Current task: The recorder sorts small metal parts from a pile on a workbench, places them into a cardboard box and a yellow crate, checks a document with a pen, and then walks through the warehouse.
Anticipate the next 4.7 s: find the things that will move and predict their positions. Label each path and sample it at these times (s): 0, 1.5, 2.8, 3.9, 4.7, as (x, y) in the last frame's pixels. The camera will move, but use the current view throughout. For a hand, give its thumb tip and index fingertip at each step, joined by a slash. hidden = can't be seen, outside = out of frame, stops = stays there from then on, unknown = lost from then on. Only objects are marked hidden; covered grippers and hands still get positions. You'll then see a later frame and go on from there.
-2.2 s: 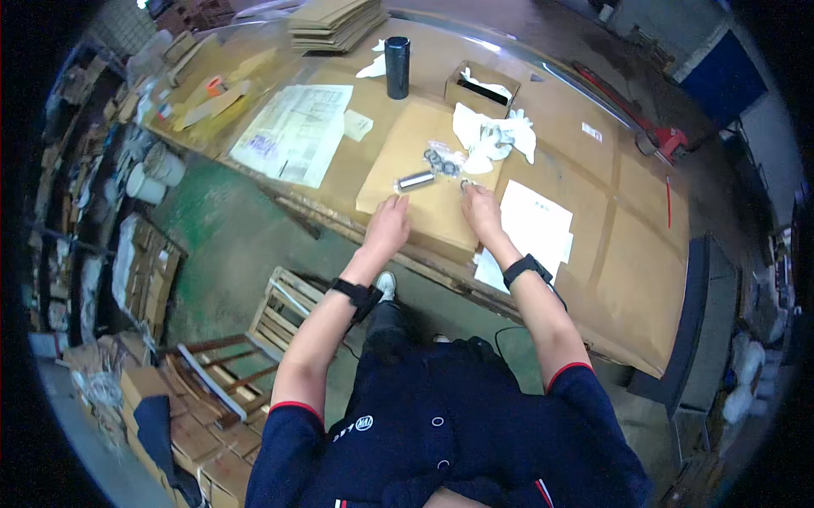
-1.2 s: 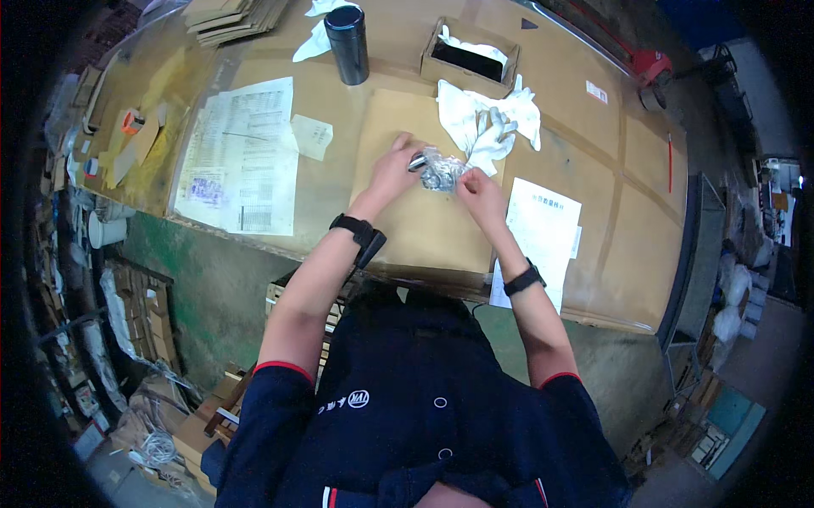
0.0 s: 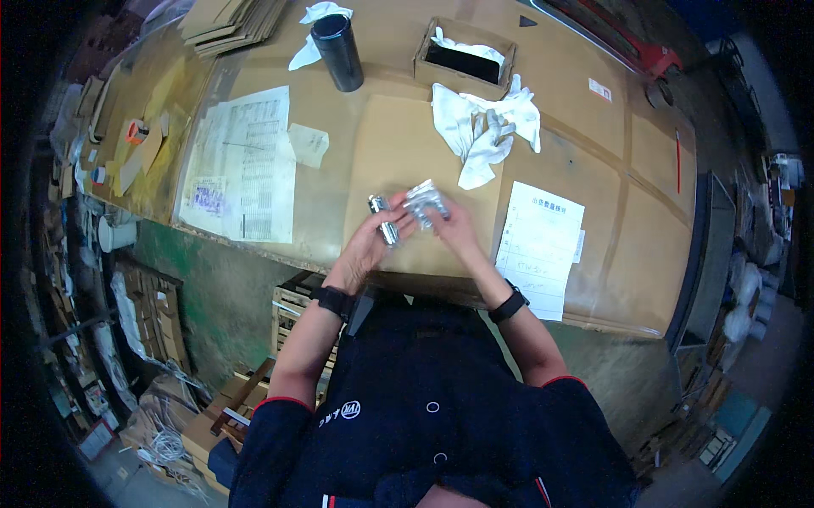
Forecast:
shiny metal cylinder: (384, 221) (298, 298) (337, 345) (278, 233) (278, 234)
clear bag of metal rings: (426, 203) (314, 307) (351, 355) (292, 253) (283, 256)
left hand: (397, 212)/(407, 194) (312, 283)/(314, 289) (352, 333)/(349, 335) (299, 237)/(295, 237) (291, 242)/(289, 241)
right hand: (426, 211)/(426, 203) (377, 312)/(374, 306) (438, 308)/(432, 306) (479, 80)/(494, 96) (476, 100)/(470, 60)

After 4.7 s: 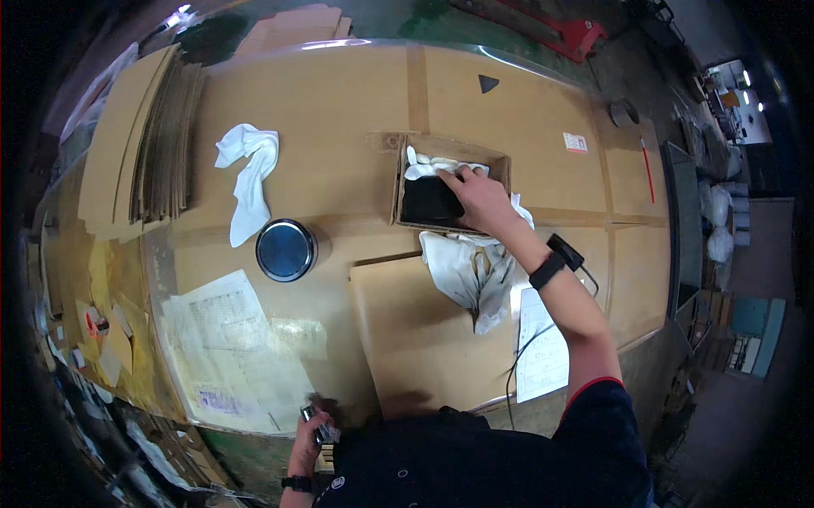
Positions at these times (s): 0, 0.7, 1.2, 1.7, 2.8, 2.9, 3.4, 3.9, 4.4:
clear bag of metal rings: (327, 434) (325, 436) (324, 439) (323, 441) (324, 431) (326, 429) (321, 423) (320, 413) (322, 409)
black smartphone: (435, 199) (479, 149) (447, 196) (452, 176) (465, 185) stops
small open cardboard box: (452, 187) (464, 173) (463, 180) stops
left hand: (324, 416)/(320, 414) (321, 417)/(317, 417) (320, 422)/(316, 420) (316, 424)/(312, 424) (315, 413)/(313, 414) (316, 412)/(314, 412) (313, 405)/(313, 404) (312, 400)/(311, 400) (317, 397)/(314, 393)
right hand: (462, 220)/(444, 171) (500, 181)/(497, 158) (464, 223)/(464, 188) (470, 205)/(465, 180) (462, 247)/(465, 228) (474, 317)/(470, 317) (445, 417)/(444, 409) (423, 379)/(422, 367) (423, 411)/(419, 404)

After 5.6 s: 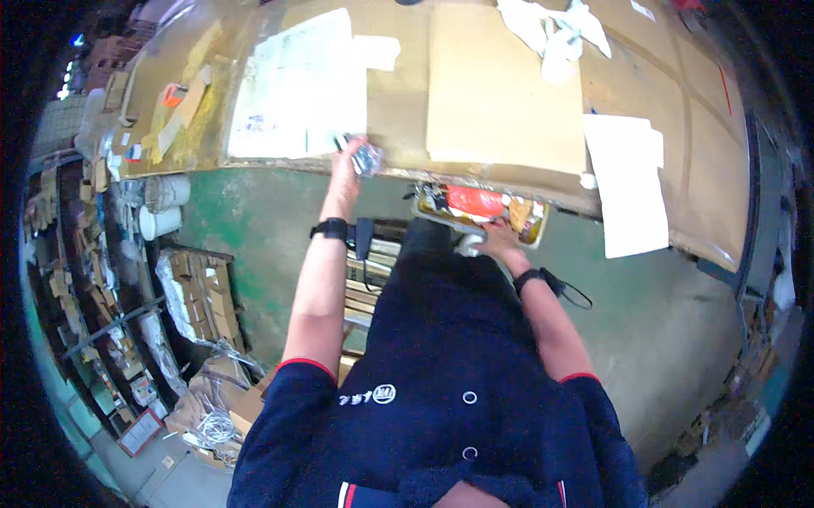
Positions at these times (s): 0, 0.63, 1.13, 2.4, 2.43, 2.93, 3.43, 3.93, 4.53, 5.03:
shiny metal cylinder: (346, 149) (344, 149) (344, 150) (343, 162) (342, 161) (343, 163) (343, 164) (345, 161) (349, 161) (361, 158)
clear bag of metal rings: (368, 160) (363, 160) (363, 165) (354, 179) (353, 179) (354, 179) (355, 181) (358, 179) (361, 178) (374, 172)
black smartphone: outside outside outside outside (510, 73) (495, 80) (472, 67) (465, 44) (504, 57) (500, 55)
small open cardboard box: outside outside outside (519, 46) (520, 47) (511, 72) (504, 63) stops
white glove: outside outside outside outside outside (519, 64) (483, 45) (476, 30) (505, 31) (525, 52)
yellow crate of odds and ends: (481, 213) (494, 201) stops
left hand: (362, 138)/(364, 138) (359, 138)/(359, 140) (360, 143)/(362, 145) (358, 158)/(358, 161) (358, 157)/(357, 162) (358, 156)/(357, 161) (358, 158)/(358, 162) (360, 156)/(360, 160) (365, 155)/(364, 157) (376, 154)/(377, 156)
right hand: (473, 246)/(481, 222) (497, 274)/(503, 250) (549, 135)/(546, 122) (531, 86)/(539, 77) (530, 84)/(542, 70) (502, 82)/(523, 62) (507, 84)/(498, 67) (512, 106)/(498, 81) (518, 53)/(524, 38) (494, 90)/(482, 45)

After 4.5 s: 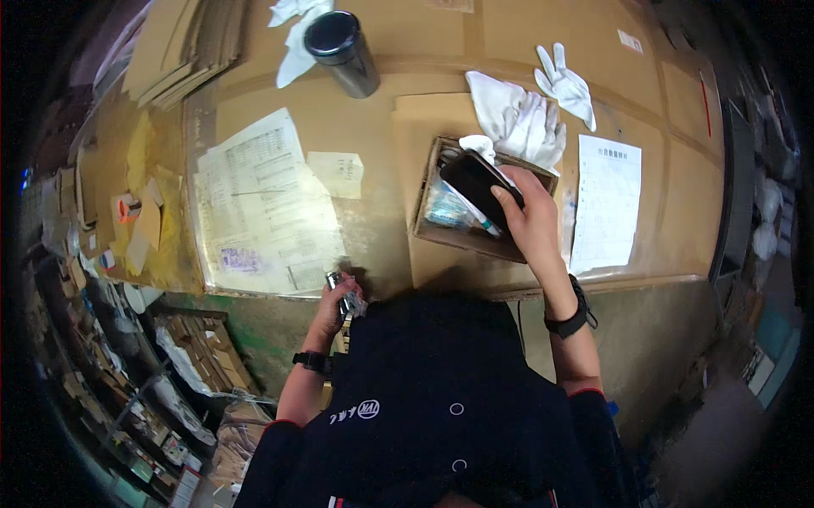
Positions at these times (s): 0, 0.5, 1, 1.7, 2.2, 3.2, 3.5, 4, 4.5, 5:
shiny metal cylinder: (337, 288) (347, 283) (344, 286) (361, 316) (412, 384) (418, 327) (420, 329) (434, 345) stops
clear bag of metal rings: (354, 304) (363, 296) (362, 298) (381, 324) (427, 391) (433, 331) (440, 336) (449, 350) stops
black smartphone: (481, 187) (467, 170) (460, 165) (485, 193) stops
white glove: (481, 147) (499, 161) (496, 155) (508, 177) stops
yellow crate of odds and ends: (477, 332) (477, 332) (477, 332) (477, 332) (468, 280) (461, 294) (467, 296) stops
bunch of keys: (401, 257) (401, 257) (401, 257) (401, 257) (401, 257) (401, 257) (409, 281) (435, 334) (471, 385) (471, 385)
left hand: (350, 282)/(349, 279) (361, 280)/(362, 276) (359, 280)/(358, 276) (376, 310)/(372, 303) (424, 379)/(425, 374) (427, 320)/(428, 317) (431, 324)/(432, 319) (443, 340)/(446, 339) stops
right hand: (498, 193)/(505, 172) (469, 212)/(454, 165) (466, 202)/(464, 188) (483, 312)/(475, 310) (484, 272)/(475, 277) (486, 327)/(482, 336) (429, 306)/(423, 291) (440, 320)/(445, 313) (470, 319)/(461, 303) (470, 298)/(473, 272)

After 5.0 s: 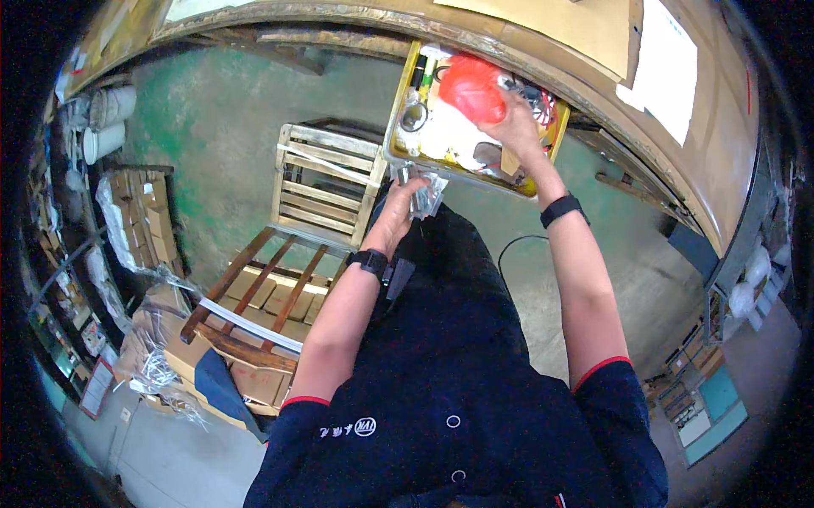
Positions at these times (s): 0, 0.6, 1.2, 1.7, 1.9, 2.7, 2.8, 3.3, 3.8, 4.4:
shiny metal cylinder: (407, 183) (405, 183) (404, 187) (405, 186) (405, 184) (419, 94) (420, 105) (545, 158) (618, 93) (625, 74)
clear bag of metal rings: (429, 194) (427, 196) (422, 203) (422, 202) (421, 198) (426, 120) (424, 132) (543, 189) (618, 128) (625, 106)
small metal ring: hidden hidden hidden hidden hidden hidden hidden (655, 207) (663, 214) (668, 239)
red plastic bag: (473, 89) (493, 82) (484, 93) (484, 93) (484, 93) hidden hidden hidden hidden hidden
brown paper scrap: (511, 159) (511, 159) (512, 141) (508, 143) (505, 144) hidden hidden hidden hidden hidden
left hand: (427, 181)/(425, 177) (425, 180)/(426, 179) (424, 183)/(422, 178) (422, 181)/(424, 186) (421, 177)/(424, 183) (435, 101)/(440, 104) (436, 112)/(440, 118) (558, 169)/(557, 156) (631, 108)/(623, 99) (636, 91)/(626, 80)
right hand: (480, 123)/(494, 87) (498, 101)/(516, 76) (491, 171)/(504, 146) (512, 163)/(517, 158) (548, 190)/(551, 187) (591, 187)/(590, 178) (615, 209)/(618, 208) (657, 198)/(658, 204) (665, 205)/(662, 206) (682, 228)/(678, 229)

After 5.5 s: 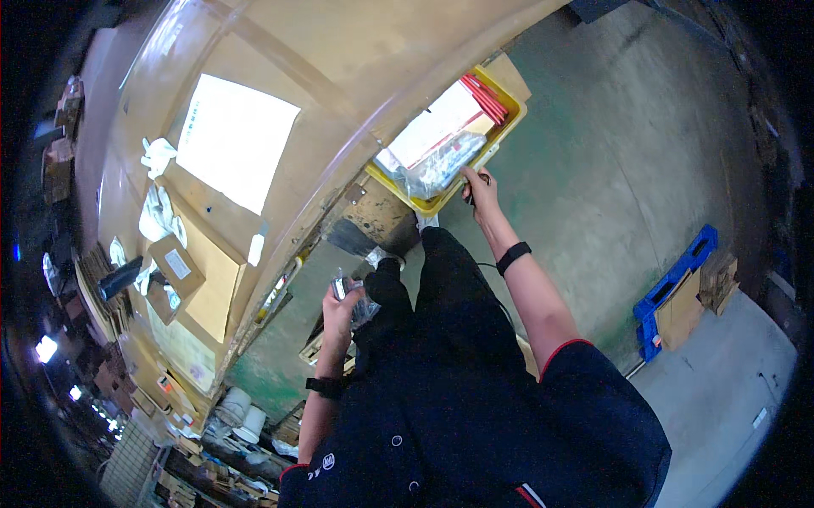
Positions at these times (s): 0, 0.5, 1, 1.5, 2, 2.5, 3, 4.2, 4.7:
shiny metal cylinder: (340, 287) (344, 291) (345, 305) (346, 308) (322, 308) (290, 300) (341, 340) (343, 344) (351, 337)
clear bag of metal rings: (362, 307) (367, 311) (369, 321) (370, 325) (344, 310) (303, 296) (351, 341) (353, 344) (360, 335)
small metal ring: (469, 198) (477, 196) (467, 171) (458, 148) (437, 221) (399, 263) (334, 303) hidden hidden
yellow crate of odds and ends: (286, 296) (286, 296) (286, 296) (286, 296) (286, 296) (283, 286) (295, 310) stops
left hand: (359, 290)/(353, 284) (365, 296)/(359, 291) (365, 304)/(359, 301) (364, 307)/(359, 303) (330, 299)/(334, 294) (291, 296)/(293, 293) (338, 333)/(344, 331) (337, 340)/(340, 331) (346, 333)/(346, 323)
right hand: (464, 167)/(466, 174) (458, 187)/(466, 185) (449, 152)/(450, 146) (453, 152)/(454, 144) (418, 220)/(418, 216) (387, 270)/(388, 268) (333, 309)/(327, 301) (319, 323)/(307, 327) (319, 314)/(309, 312)

